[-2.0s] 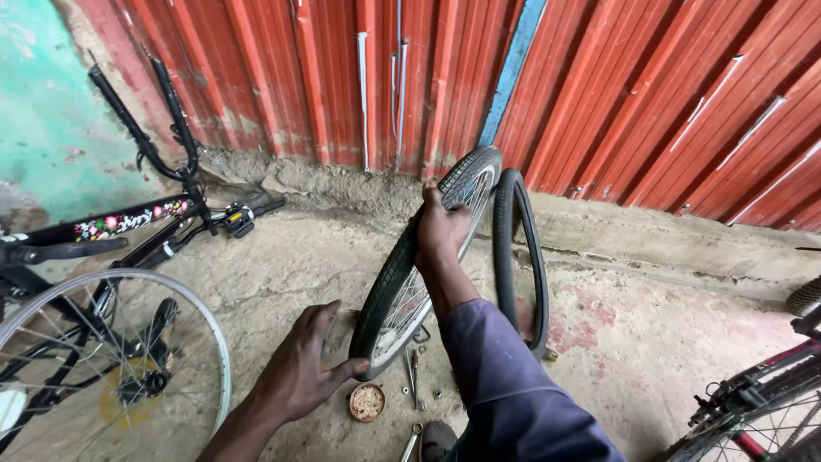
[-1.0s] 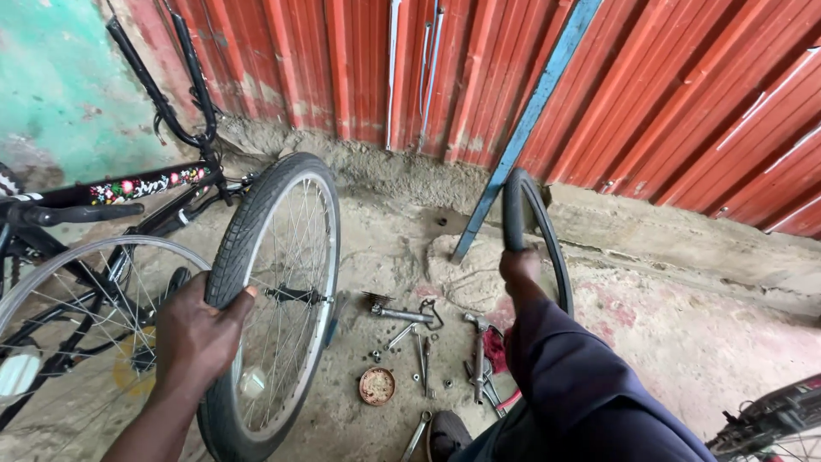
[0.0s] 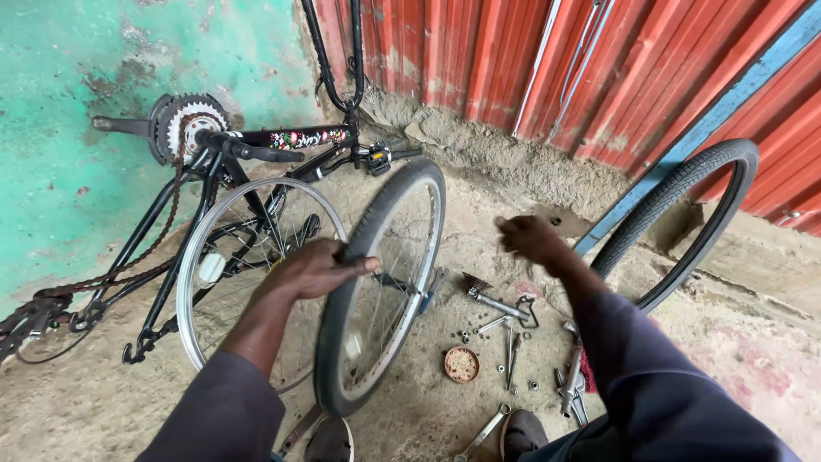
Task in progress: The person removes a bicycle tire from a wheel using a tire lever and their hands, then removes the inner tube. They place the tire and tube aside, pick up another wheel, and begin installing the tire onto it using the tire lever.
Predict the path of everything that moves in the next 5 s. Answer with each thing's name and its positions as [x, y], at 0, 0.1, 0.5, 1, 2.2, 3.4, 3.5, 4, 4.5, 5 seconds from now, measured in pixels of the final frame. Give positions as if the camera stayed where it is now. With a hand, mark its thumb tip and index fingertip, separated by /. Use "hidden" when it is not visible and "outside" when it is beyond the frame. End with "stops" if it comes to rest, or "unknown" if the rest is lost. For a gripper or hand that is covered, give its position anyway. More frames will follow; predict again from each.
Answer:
bicycle wheel with black tire: [385, 285] [395, 303] [421, 331] [398, 270] [365, 299] [369, 294] [364, 294] [374, 294] [376, 296] [385, 293]
left hand: [371, 255]/[351, 277] [357, 250]/[345, 299] [349, 245]/[335, 274] [348, 220]/[347, 240] [351, 236]/[347, 227] [352, 230]/[351, 221] [348, 228]/[345, 220] [359, 231]/[356, 223] [369, 236]/[368, 226] [376, 246]/[360, 240]
right hand: [535, 224]/[512, 236] [484, 202]/[471, 234] [429, 204]/[416, 227] [374, 301]/[387, 308] [352, 257]/[345, 258] [373, 260]/[363, 252] [374, 257]/[364, 254] [378, 262]/[365, 254] [371, 259]/[369, 253] [440, 257]/[446, 254]

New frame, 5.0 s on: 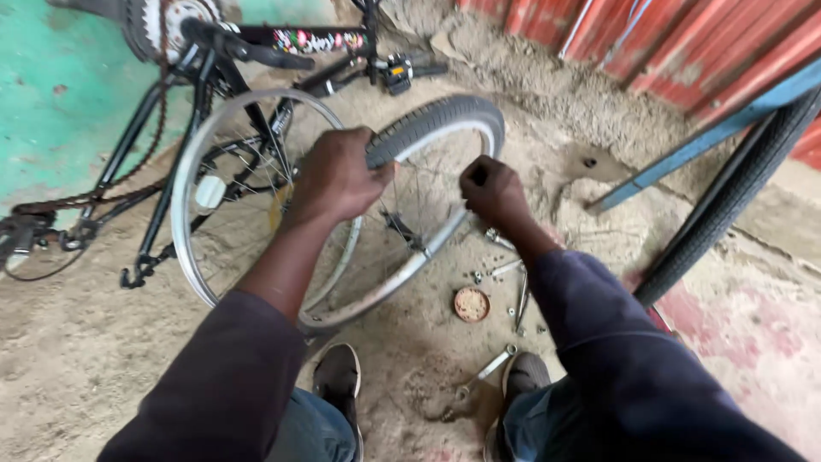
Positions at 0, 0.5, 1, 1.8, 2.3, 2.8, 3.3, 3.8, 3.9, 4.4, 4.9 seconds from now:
bicycle wheel with black tire: [395, 223] [385, 212] [387, 198] [368, 213] [373, 188] [387, 183] [396, 183] [402, 180] [401, 181] [405, 183] [413, 183]
flat wrench with blue handle: hidden [446, 228] [446, 228] [463, 216] [510, 195] [430, 191] [424, 195] [418, 198] [418, 198] [421, 201] [425, 205]
left hand: [387, 169]/[368, 161] [369, 171]/[341, 169] [363, 161]/[342, 162] [355, 172]/[329, 167] [355, 164]/[336, 161] [360, 169]/[343, 181] [355, 169]/[335, 179] [370, 164]/[347, 185] [373, 164]/[347, 185] [374, 166]/[348, 185] [392, 172]/[365, 186]
right hand: [457, 186]/[463, 183] [479, 306]/[483, 303] [435, 266]/[434, 258] [469, 213]/[471, 223] [505, 154]/[483, 177] [402, 185]/[391, 189] [393, 185]/[390, 189] stops

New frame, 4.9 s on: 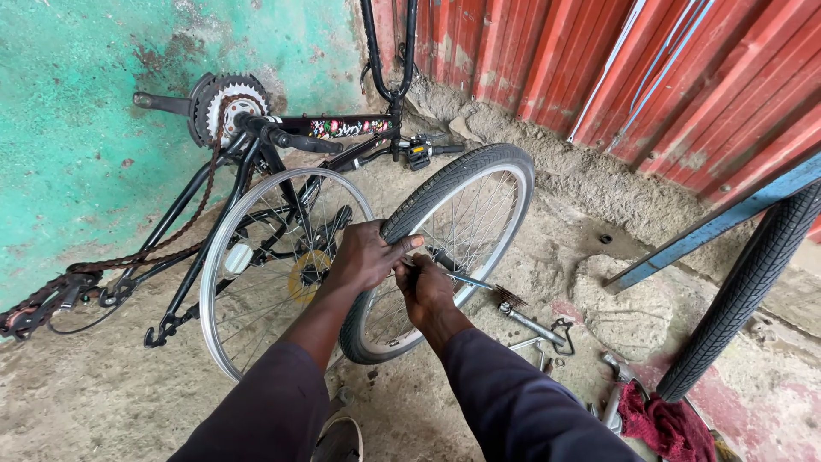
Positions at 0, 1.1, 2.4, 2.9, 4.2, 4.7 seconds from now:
flat wrench with blue handle: [448, 273] [447, 275] [448, 277] [450, 277] [459, 260] [455, 274]
right hand: [419, 257]/[414, 259] [419, 258]/[414, 260] [420, 258]/[414, 259] [420, 258]/[414, 257] [443, 250]/[428, 252] [430, 254]/[427, 255]

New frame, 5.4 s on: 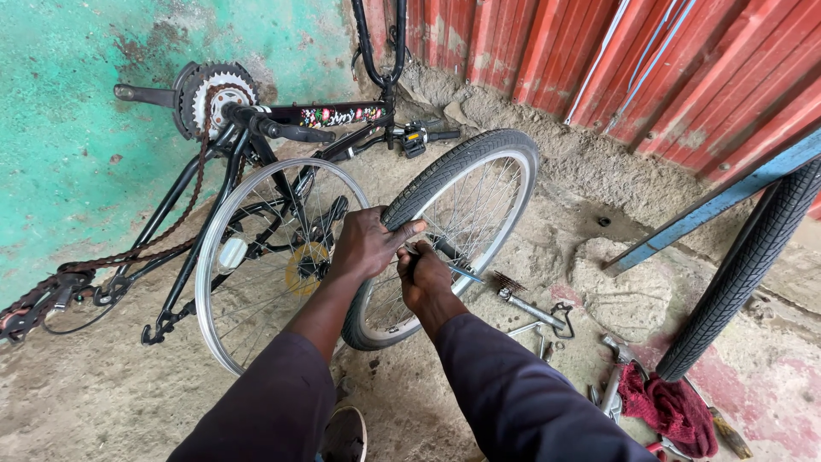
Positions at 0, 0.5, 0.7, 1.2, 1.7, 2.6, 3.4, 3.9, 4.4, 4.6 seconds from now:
left hand: [419, 226]/[397, 239] [422, 224]/[398, 240] [423, 223]/[399, 240] [421, 223]/[396, 238] [417, 223]/[393, 238] [412, 205]/[399, 245] [402, 195]/[406, 234] [392, 195]/[390, 239] stops

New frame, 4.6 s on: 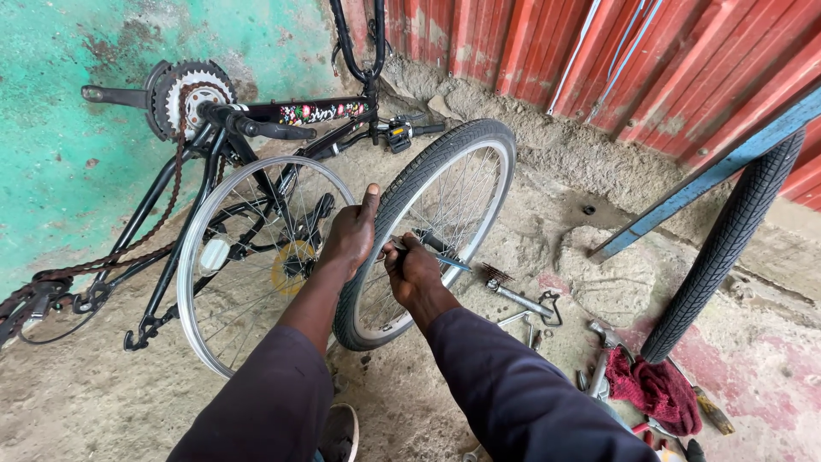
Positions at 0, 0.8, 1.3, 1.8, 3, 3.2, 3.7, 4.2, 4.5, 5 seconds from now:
bicycle wheel with black tire: [427, 237] [428, 237] [430, 238] [429, 237] [427, 238] [428, 236] [431, 236] [436, 236] [438, 236] [444, 242]
flat wrench with blue handle: [431, 255] [432, 256] [435, 256] [435, 255] [435, 254] [435, 253] [438, 255] [442, 255] [444, 255] [449, 262]
left hand: [371, 189]/[370, 237] [374, 188]/[376, 237] [381, 190]/[381, 240] [384, 187]/[382, 236] [378, 184]/[385, 223] [373, 183]/[378, 228] [379, 186]/[389, 232] [391, 189]/[399, 227] [391, 191]/[399, 226] [401, 195]/[410, 236]
right hand: [412, 238]/[404, 241] [413, 236]/[405, 240] [415, 237]/[409, 241] [415, 235]/[409, 239] [413, 237]/[410, 239] [414, 236]/[408, 238] [416, 237]/[410, 240] [421, 236]/[415, 240] [423, 237]/[417, 241] [427, 242]/[422, 247]

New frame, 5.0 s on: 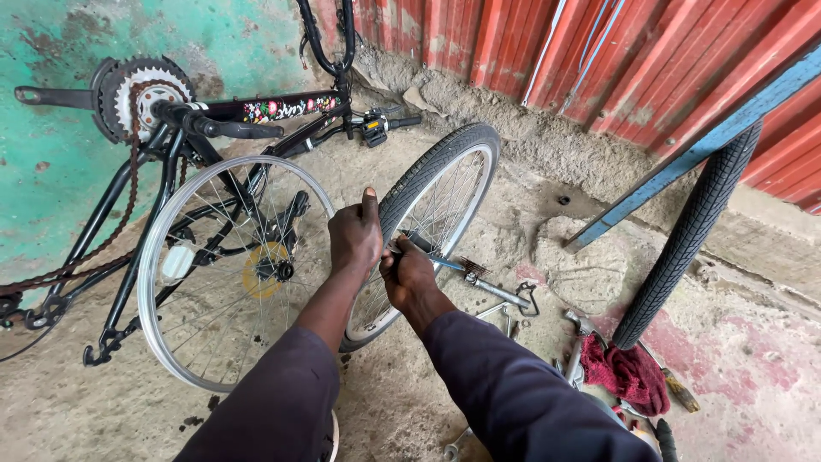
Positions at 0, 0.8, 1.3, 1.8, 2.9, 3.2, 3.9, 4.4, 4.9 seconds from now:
bicycle wheel with black tire: [421, 239] [386, 254] [419, 230] [419, 231] [370, 251] [380, 248] [373, 245] stops
flat wrench with blue handle: [428, 258] [383, 284] [436, 250] [444, 253] [428, 191] [421, 182] [424, 196] [406, 186] [421, 204]
left hand: [374, 193]/[386, 234] [296, 245]/[309, 277] [364, 201]/[379, 228] [371, 193]/[386, 226] [357, 225]/[342, 237] [372, 214]/[363, 234] [364, 206]/[354, 227] [358, 202]/[333, 196] [365, 199]/[344, 206]
right hand: [405, 239]/[400, 244] [351, 274]/[347, 278] [411, 234]/[407, 236] [420, 232]/[414, 236] [415, 171]/[411, 192] [411, 172]/[400, 182] [423, 186]/[412, 186] [421, 161]/[444, 149] [412, 202]/[413, 196]

